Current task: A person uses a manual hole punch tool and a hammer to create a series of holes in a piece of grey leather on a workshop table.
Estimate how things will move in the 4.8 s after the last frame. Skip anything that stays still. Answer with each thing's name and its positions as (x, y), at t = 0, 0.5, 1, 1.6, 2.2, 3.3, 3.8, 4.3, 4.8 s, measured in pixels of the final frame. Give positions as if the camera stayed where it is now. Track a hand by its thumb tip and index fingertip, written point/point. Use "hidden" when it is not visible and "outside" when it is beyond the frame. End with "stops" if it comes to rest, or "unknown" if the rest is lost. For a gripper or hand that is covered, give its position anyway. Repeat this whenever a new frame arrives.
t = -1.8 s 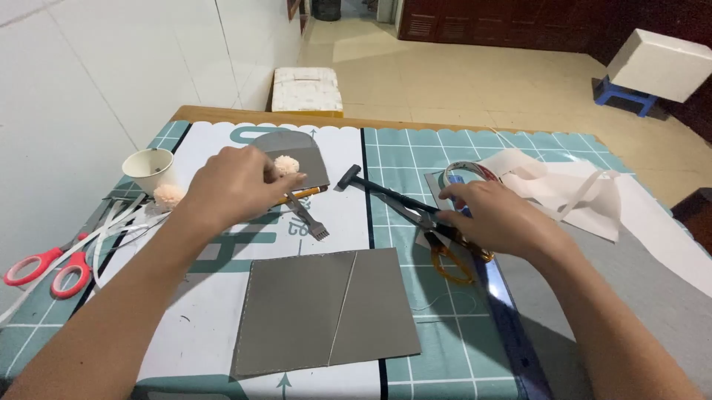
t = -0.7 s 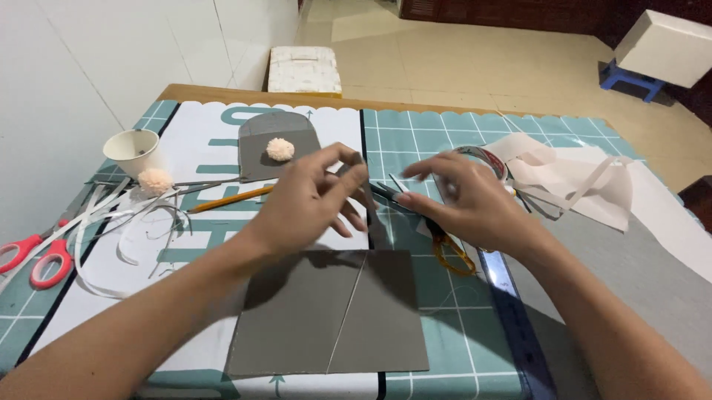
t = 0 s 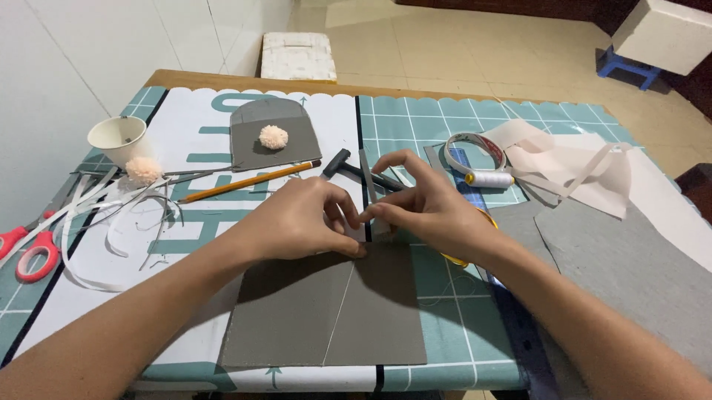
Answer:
metal pronged hole punch: (370, 194) (370, 198) (372, 201) (372, 202) (373, 215) (373, 219) (379, 218) (382, 221) (377, 214)
right hand: (376, 213)/(369, 179) (371, 214)/(358, 204) (372, 217)/(361, 208) (373, 217)/(360, 207) (378, 234)/(367, 220) (382, 236)/(366, 224) (382, 236)/(371, 228) (384, 239)/(376, 233) (378, 235)/(374, 235)

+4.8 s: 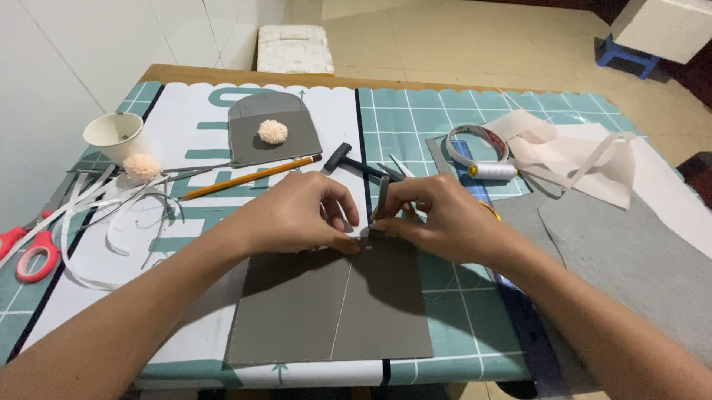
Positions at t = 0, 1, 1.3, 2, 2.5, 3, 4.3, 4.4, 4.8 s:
grey rectangular leather piece: (332, 298) (332, 298) (332, 298) (332, 298) (332, 298) (332, 298) (332, 298) (335, 283) (345, 265)
metal pronged hole punch: (379, 206) (383, 211) (381, 212) (377, 207) (378, 208) (382, 208) (308, 125) (307, 149) (289, 171)
small black hammer: (368, 170) (368, 170) (383, 162) (495, 88) (504, 85) (458, 155) (413, 169) stops
left hand: (357, 255)/(354, 230) (394, 209)/(398, 193) (392, 206)/(396, 196) (390, 202)/(385, 206) (393, 204)/(383, 211) (393, 207)/(391, 206) (311, 137)/(309, 136) (302, 152)/(300, 148) (349, 212)/(358, 214)
right hand: (381, 227)/(377, 227) (400, 179)/(405, 161) (414, 166)/(411, 162) (537, 123)/(544, 97) (534, 129)/(547, 96) (515, 172)/(508, 139) (394, 237)/(394, 240) (393, 236)/(392, 238) (403, 206)/(394, 213)

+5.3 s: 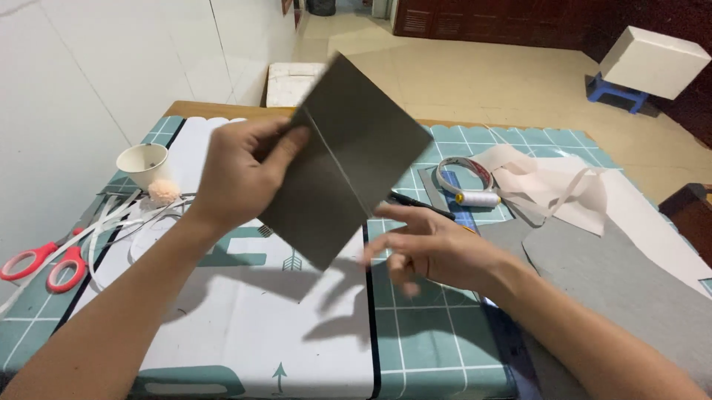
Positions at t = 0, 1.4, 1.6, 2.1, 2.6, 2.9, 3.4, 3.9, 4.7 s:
grey rectangular leather piece: (332, 161) (303, 254) (302, 253) (316, 241) (251, 230) (280, 197) (316, 226) (352, 267) (352, 269)
sewing needle with thread: hidden hidden (619, 109) (586, 108) (551, 106) (519, 127) (451, 166) (382, 205) (378, 211)
left hand: (307, 124)/(311, 140) (315, 209)/(290, 227) (317, 208)/(295, 227) (325, 190)/(325, 202) (266, 187)/(246, 198) (272, 149)/(276, 159) (314, 169)/(323, 172) (358, 205)/(365, 214) (365, 211)/(365, 207)
right hand: (391, 240)/(369, 219) (593, 91)/(574, 102) (619, 101)/(613, 102) (526, 135)/(532, 134) (558, 126)/(561, 128) (532, 149)/(535, 151) (417, 204)/(416, 223) (389, 212)/(380, 221) (388, 220)/(377, 218)

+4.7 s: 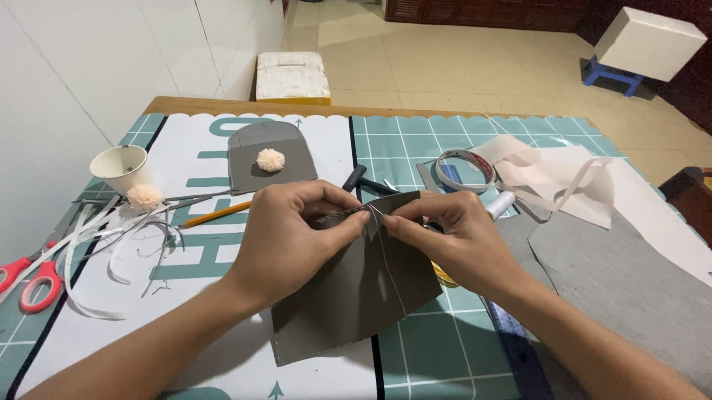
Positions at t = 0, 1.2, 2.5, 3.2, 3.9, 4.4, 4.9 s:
grey rectangular leather piece: (350, 280) (345, 273) (286, 189) (297, 194) (387, 205) (396, 227) (325, 229)
sewing needle with thread: (377, 212) (379, 211) hidden (305, 139) hidden hidden (545, 120)
left hand: (362, 214)/(363, 209) (366, 229)/(368, 217) (266, 129)/(266, 119) (280, 132)/(283, 122) (364, 211)/(370, 210) (362, 227)/(373, 232) (314, 195)/(316, 186)
right hand: (387, 223)/(376, 220) (385, 214)/(395, 244) (427, 192)/(438, 232) (407, 202)/(399, 209) (402, 206)/(395, 179) (443, 192)/(427, 183) (538, 132)/(556, 138)

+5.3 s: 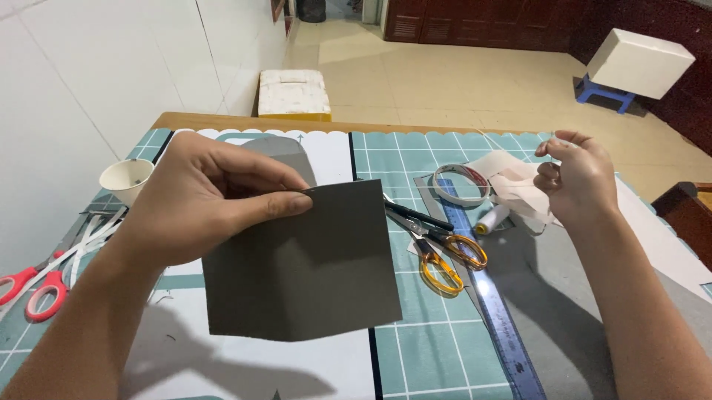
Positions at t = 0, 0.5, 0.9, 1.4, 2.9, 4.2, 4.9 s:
grey rectangular leather piece: (300, 261) (314, 286) (329, 296) (342, 297) (352, 304) (366, 225) (378, 248)
sewing needle with thread: (521, 135) (504, 135) (454, 172) (377, 228) (376, 230) hidden (419, 182)
left hand: (307, 207)/(306, 193) (336, 226)/(339, 218) (353, 233)/(352, 229) (364, 236)/(364, 235) (368, 236)/(378, 234) (383, 227)/(380, 203) (371, 220)/(364, 208)
right hand: (551, 148)/(560, 137) (501, 139)/(500, 142) (390, 220)/(391, 234) (381, 226)/(390, 254) (378, 222)/(384, 252) (415, 240)/(407, 254) (429, 189)/(428, 222)

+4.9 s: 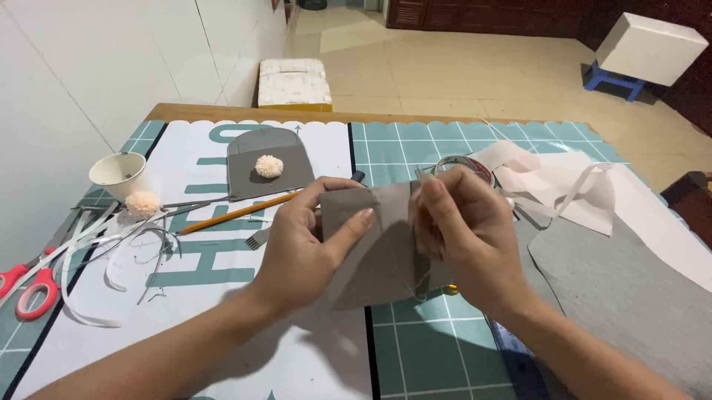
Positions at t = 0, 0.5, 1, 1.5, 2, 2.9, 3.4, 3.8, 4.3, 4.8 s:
grey rectangular leather piece: (376, 244) (263, 155) (293, 174) (358, 211) (360, 214) (364, 198) (382, 195) (361, 203) (374, 208) (361, 214)
sewing needle with thread: (419, 174) (387, 234) (398, 199) (379, 199) (377, 203) (380, 199) (377, 201) (376, 202) (443, 158) (511, 114)
left hand: (369, 215)/(362, 202) (242, 119)/(238, 133) (274, 133)/(278, 148) (356, 212)/(352, 220) (361, 220)/(358, 213) (356, 229)/(367, 214) (382, 226)/(393, 222) (342, 206)/(363, 206) (360, 219)/(380, 219) (349, 224)/(352, 218)
right hand: (430, 182)/(428, 217) (395, 235)/(399, 260) (412, 205)/(408, 227) (390, 206)/(383, 228) (389, 210)/(381, 232) (392, 208)/(382, 229) (394, 198)/(381, 221) (387, 209)/(374, 230) (445, 182)/(429, 184) (505, 123)/(497, 133)

